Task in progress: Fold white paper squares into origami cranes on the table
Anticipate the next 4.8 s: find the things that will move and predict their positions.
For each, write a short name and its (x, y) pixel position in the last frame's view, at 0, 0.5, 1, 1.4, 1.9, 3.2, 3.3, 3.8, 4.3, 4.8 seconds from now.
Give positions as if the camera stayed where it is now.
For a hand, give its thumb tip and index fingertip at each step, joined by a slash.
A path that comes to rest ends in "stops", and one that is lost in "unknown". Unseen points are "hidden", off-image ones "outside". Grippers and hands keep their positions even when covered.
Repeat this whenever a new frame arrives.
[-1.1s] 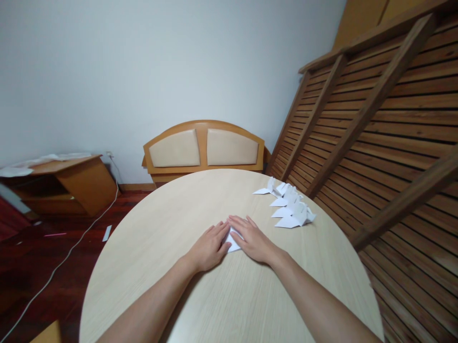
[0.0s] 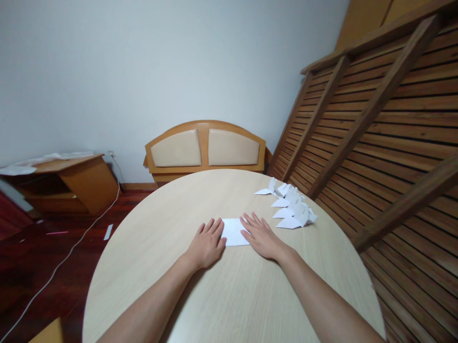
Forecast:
left hand: (224, 239)/(224, 223) (228, 242)/(232, 227) (228, 242)/(231, 230) (227, 240)/(230, 232) (225, 237)/(231, 232) (219, 240)/(230, 232) (222, 240)/(231, 234) (224, 240)/(231, 235) (229, 249)/(240, 238) (229, 245)/(237, 234)
right hand: (242, 231)/(239, 219) (237, 236)/(234, 222) (238, 247)/(233, 227) (239, 236)/(235, 236) (240, 229)/(238, 230) (238, 230)/(238, 218) (238, 231)/(239, 218) (237, 249)/(237, 221) (239, 233)/(239, 220) (236, 245)/(233, 228)

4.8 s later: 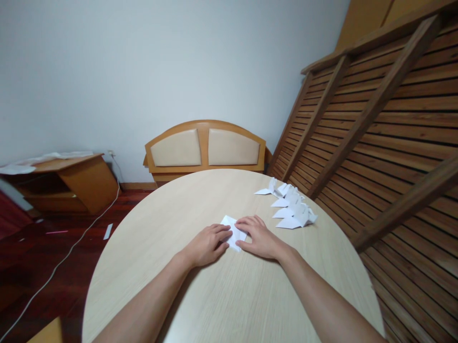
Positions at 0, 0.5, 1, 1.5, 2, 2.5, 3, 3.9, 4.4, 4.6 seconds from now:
partly folded white origami paper: (234, 232) (233, 231) (233, 232) (230, 234) (232, 234) (227, 224) (228, 224) (232, 230) (231, 234) (230, 238)
left hand: (229, 244)/(236, 234) (222, 248)/(229, 230) (226, 240)/(229, 238) (222, 232)/(223, 233) (222, 238)/(236, 232) (224, 237)/(227, 225) (225, 239)/(226, 223) (225, 246)/(232, 227) (222, 236)/(227, 228) (225, 238)/(230, 229)
right hand: (235, 244)/(232, 228) (242, 233)/(232, 227) (236, 241)/(230, 231) (235, 237)/(235, 239) (239, 233)/(232, 232) (228, 251)/(228, 224) (238, 238)/(242, 221) (241, 234)/(234, 226) (237, 239)/(236, 244) (235, 241)/(230, 244)

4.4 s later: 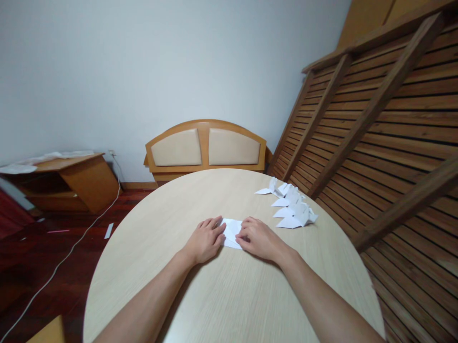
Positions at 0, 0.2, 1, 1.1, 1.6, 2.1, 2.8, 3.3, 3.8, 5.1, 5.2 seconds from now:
partly folded white origami paper: (231, 233) (231, 237) (232, 239) (233, 238) (232, 238) (232, 238) (233, 241) (235, 244) (236, 249) (232, 245) (232, 244)
left hand: (222, 236)/(228, 228) (225, 237)/(230, 229) (227, 237)/(227, 217) (226, 236)/(226, 217) (220, 236)/(226, 218) (219, 239)/(224, 232) (222, 225)/(219, 229) (225, 230)/(227, 229) (227, 230)/(231, 228) (222, 224)/(221, 229) (222, 224)/(221, 228)
right hand: (237, 239)/(237, 243) (235, 241)/(230, 243) (238, 235)/(231, 221) (239, 235)/(231, 221) (245, 238)/(233, 231) (242, 229)/(240, 231) (240, 228)/(240, 231) (238, 224)/(243, 235) (234, 223)/(235, 230) (225, 244)/(230, 211) (225, 247)/(229, 210)

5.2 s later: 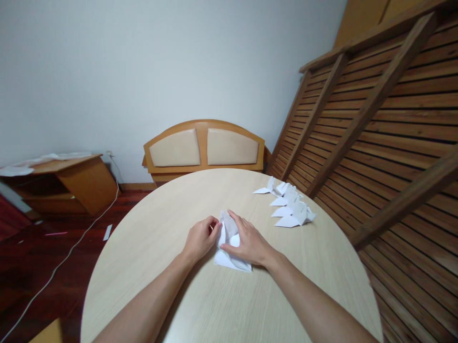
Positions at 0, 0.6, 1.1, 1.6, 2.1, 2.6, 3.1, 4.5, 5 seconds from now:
partly folded white origami paper: (230, 244) (227, 239) (230, 241) (232, 242) (229, 245) (230, 250) (232, 255) (226, 254) (222, 241)
left hand: (220, 224)/(219, 229) (213, 223)/(212, 228) (224, 235)/(219, 226) (223, 232)/(222, 229) (222, 233)/(221, 222) (224, 232)/(227, 226) (225, 233)/(228, 234) (214, 226)/(212, 231) (205, 217)/(203, 228)
right hand: (224, 247)/(227, 210) (229, 244)/(227, 213) (233, 232)/(231, 221) (237, 226)/(237, 224) (233, 228)/(232, 225) (232, 224)/(228, 220) (231, 224)/(228, 225) (227, 242)/(225, 237) (227, 250)/(222, 246)

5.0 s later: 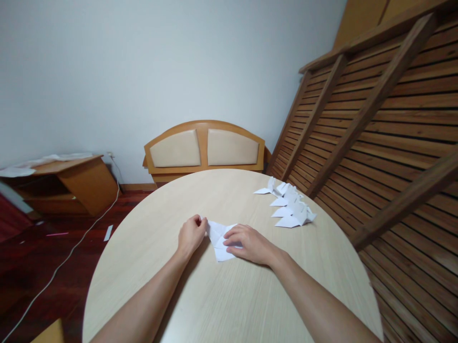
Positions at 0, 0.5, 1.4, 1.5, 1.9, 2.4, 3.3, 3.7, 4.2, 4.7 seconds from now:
partly folded white origami paper: (223, 241) (223, 234) (227, 231) (227, 230) (229, 224) (230, 225) (234, 231) (229, 232) stops
left hand: (205, 217)/(204, 228) (201, 216)/(202, 213) (222, 237)/(228, 225) (223, 238)/(230, 227) (223, 234)/(232, 229) (219, 222)/(218, 222) (235, 252)/(238, 228) (231, 248)/(235, 227) (221, 237)/(225, 224) (223, 238)/(231, 234)
right hand: (227, 251)/(222, 246) (232, 240)/(225, 240) (231, 247)/(229, 246) (231, 241)/(229, 242) (237, 224)/(231, 225) (239, 219)/(237, 214) (243, 221)/(242, 213) (230, 237)/(224, 223) (232, 249)/(225, 231) (235, 246)/(232, 248)

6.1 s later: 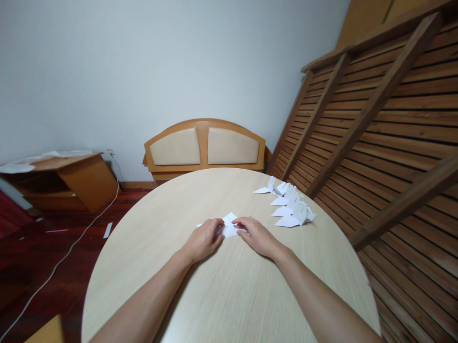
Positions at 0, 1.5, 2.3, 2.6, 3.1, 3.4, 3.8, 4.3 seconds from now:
left hand: (222, 236)/(225, 226) (226, 241)/(235, 236) (222, 235)/(230, 222) (222, 235)/(230, 225) (217, 232)/(227, 227) (221, 235)/(229, 234) (228, 241)/(229, 230) (228, 247)/(228, 223)
right hand: (239, 231)/(231, 224) (238, 229)/(234, 220) (226, 247)/(222, 226) (228, 253)/(227, 225) (237, 238)/(237, 243) (239, 237)/(231, 234) (236, 252)/(231, 233) (235, 237)/(231, 221)

